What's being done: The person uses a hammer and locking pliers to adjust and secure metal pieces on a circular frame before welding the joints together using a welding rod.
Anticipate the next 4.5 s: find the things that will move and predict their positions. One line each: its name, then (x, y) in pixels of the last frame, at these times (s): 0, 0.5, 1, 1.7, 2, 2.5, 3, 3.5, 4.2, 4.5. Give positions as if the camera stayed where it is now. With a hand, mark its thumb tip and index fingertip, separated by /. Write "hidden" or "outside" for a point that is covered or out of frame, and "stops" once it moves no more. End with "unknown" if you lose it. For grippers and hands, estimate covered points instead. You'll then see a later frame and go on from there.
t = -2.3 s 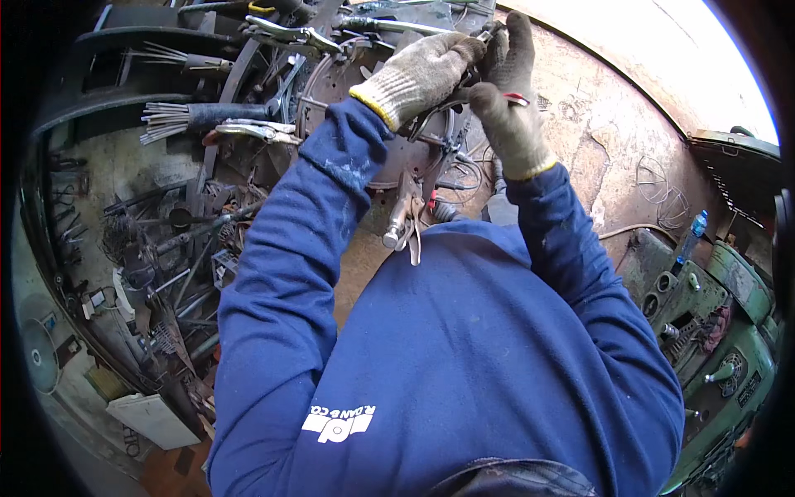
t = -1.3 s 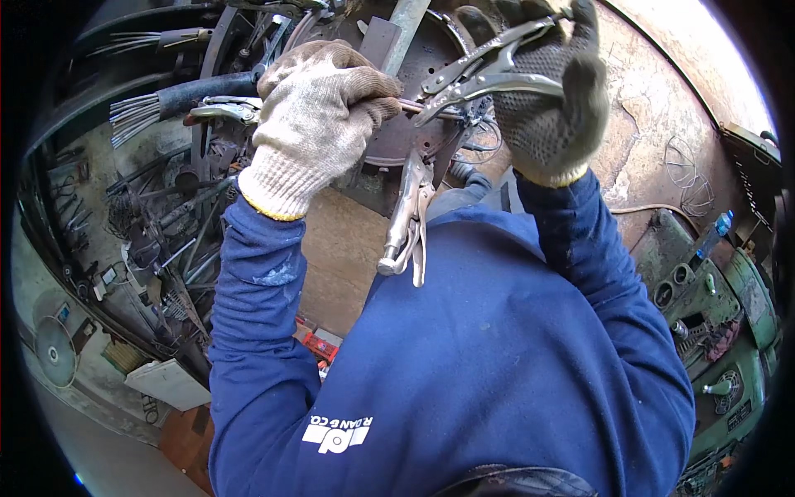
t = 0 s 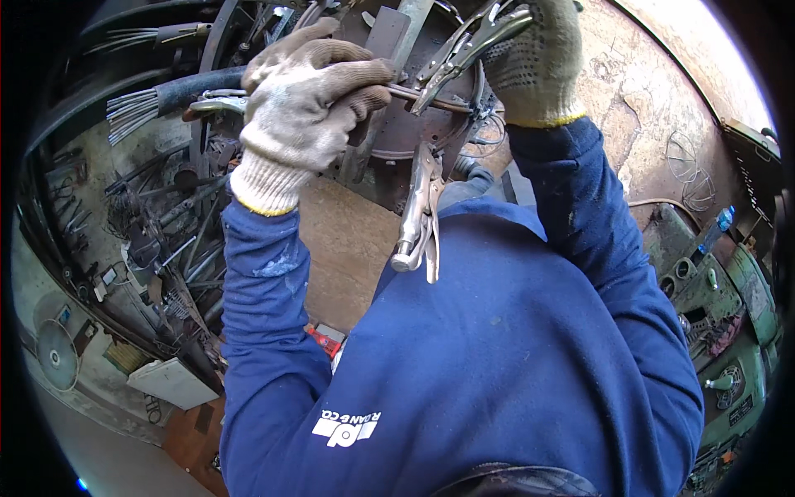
long-nose locking pliers with red-tipped handle: (470, 47) (474, 49) (475, 54) (470, 48) (471, 43) (489, 17) (498, 13) (494, 12) stops
left hand: (370, 91)/(381, 63) (362, 93)/(397, 70) (349, 89)/(394, 69) (390, 76)/(403, 55) (438, 76)/(450, 25) (474, 33)/(455, 19) (487, 32)/(450, 21) (488, 32)/(449, 20) (483, 35)/(450, 26) (478, 36)/(450, 22)

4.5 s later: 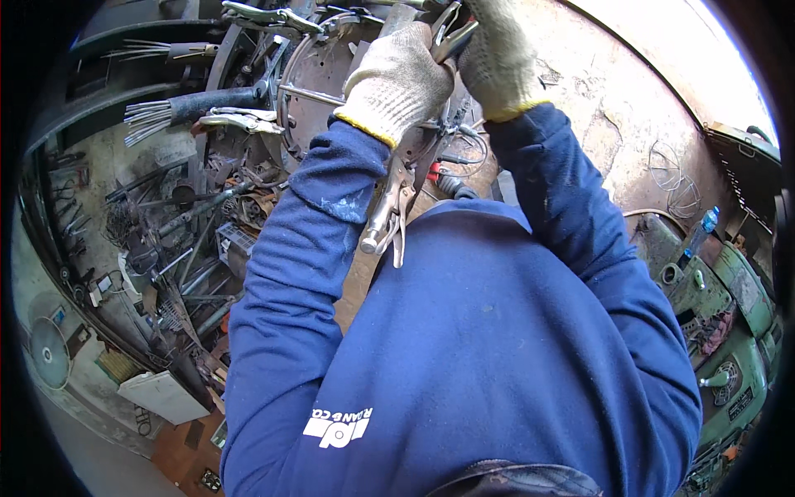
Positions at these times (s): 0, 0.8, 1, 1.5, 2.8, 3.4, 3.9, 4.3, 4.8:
long-nose locking pliers with red-tipped handle: (452, 37) (441, 31) (436, 36) (430, 62) (415, 91) (423, 83) (429, 77) (431, 72) (432, 70)
left hand: (448, 59)/(424, 47) (439, 52)/(423, 38) (445, 65)/(418, 38) (344, 119)/(341, 90) (453, 32)/(460, 36) (464, 50)/(474, 30) (462, 28)/(465, 16) (348, 101)/(358, 74) (355, 112)/(364, 94)
right hand: outside outside outside (589, 83)/(567, 77) outside outside outside outside outside

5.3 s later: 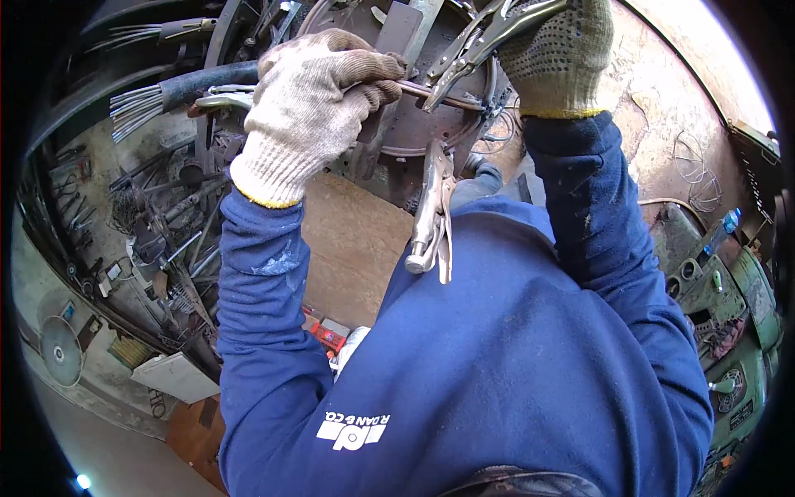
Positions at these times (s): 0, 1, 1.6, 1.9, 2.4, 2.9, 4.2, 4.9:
long-nose locking pliers with red-tipped handle: (482, 43) (476, 36) (470, 41) (471, 44) outside outside (471, 31) (471, 31)
left hand: (381, 88)/(391, 63) (381, 87)/(392, 74) (381, 89)/(393, 76) (378, 80)/(391, 51) (491, 26)/(471, 8) (490, 22)/(473, 4) (341, 79)/(340, 48) (344, 65)/(340, 89)
right hand: outside outside outside outside outside outside (609, 140)/(604, 139) outside

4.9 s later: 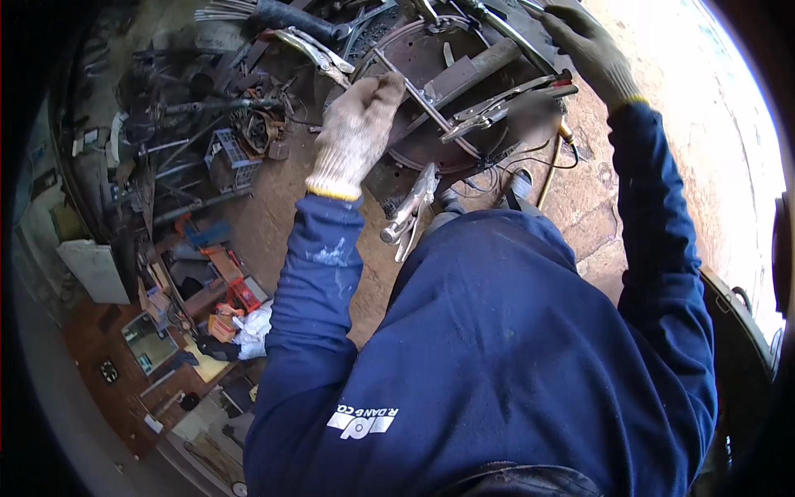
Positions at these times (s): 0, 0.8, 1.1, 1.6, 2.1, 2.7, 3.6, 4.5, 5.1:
hammer with welded metal handle: (512, 36) (489, 10) (496, 14) (596, 82) (425, 102) (419, 51) (407, 76) (408, 76) (467, 115)
left hand: (405, 80)/(387, 92) (405, 73)/(411, 94) (404, 74)/(409, 96) (379, 85)/(390, 82) (412, 97)/(422, 85) (417, 101)/(435, 90) (449, 109)/(444, 87) (445, 108)/(442, 89) (413, 83)/(424, 65)
right hand: (550, 20)/(552, 14) (484, 30)/(501, 23) (495, 11)/(514, 17) (595, 110)/(579, 83) (466, 143)/(479, 114) (506, 107)/(509, 70) (467, 126)/(480, 77) (472, 127)/(482, 74) (502, 161)/(521, 124)

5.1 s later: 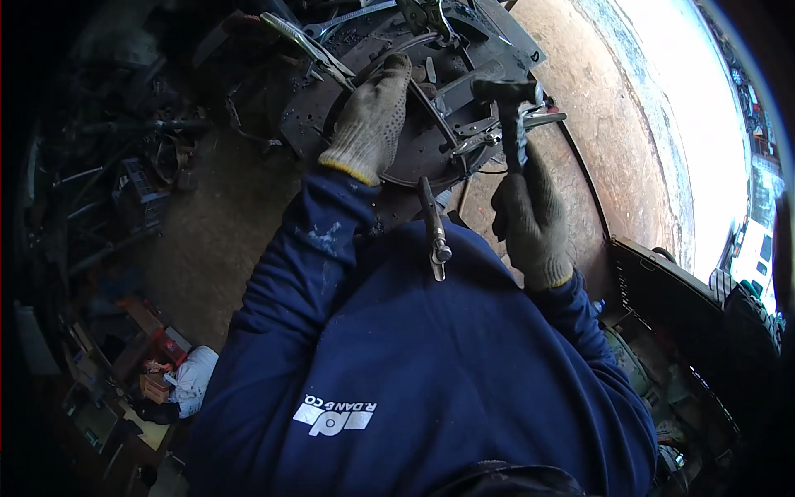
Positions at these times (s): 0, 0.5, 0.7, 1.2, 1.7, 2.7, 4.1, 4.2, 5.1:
hammer with welded metal handle: (513, 134) (486, 171) (452, 189) (470, 156) (581, 174) hidden (546, 81) (546, 81) hidden
left hand: (393, 94)/(402, 76) (398, 71)/(418, 79) (405, 70)/(420, 80) (397, 67)/(420, 78) (392, 67)/(413, 76) (368, 59)/(384, 73) (501, 112)/(525, 108) (501, 112)/(529, 106) (498, 93)/(490, 75)
right hand: (510, 175)/(515, 141) (490, 205)/(500, 162) (483, 211)/(483, 174) (493, 183)/(488, 151) (554, 199)/(561, 182) (456, 41)/(451, 30) (541, 82)/(542, 104) (538, 101)/(555, 98) (567, 90)/(544, 68)

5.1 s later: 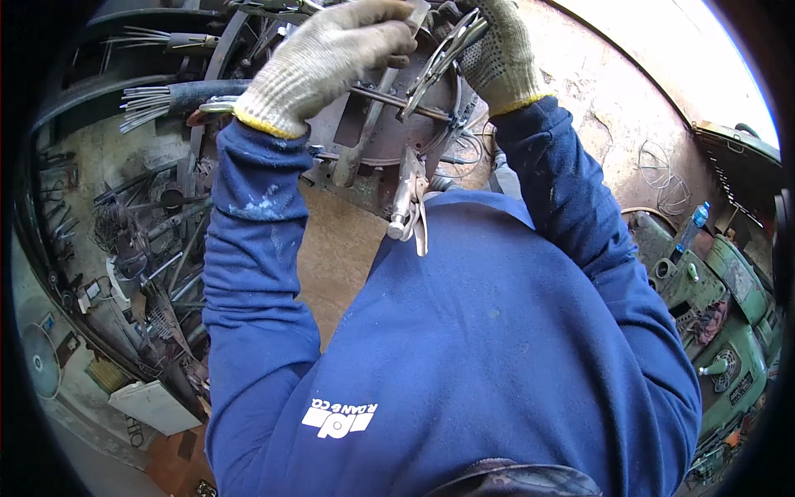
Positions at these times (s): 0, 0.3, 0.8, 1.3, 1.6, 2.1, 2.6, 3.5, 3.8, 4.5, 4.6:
long-nose locking pliers with red-tipped handle: (445, 60) (448, 54) (446, 55) (445, 60) (432, 59) (429, 58) (430, 58) (436, 56) (430, 57) stops
left hand: (411, 30)/(408, 16) (390, 99)/(406, 63) (372, 100)/(390, 87) (377, 98)/(390, 84) (379, 94)/(386, 80) (376, 96)/(390, 86) (377, 93)/(392, 81) (359, 99)/(386, 78) stops

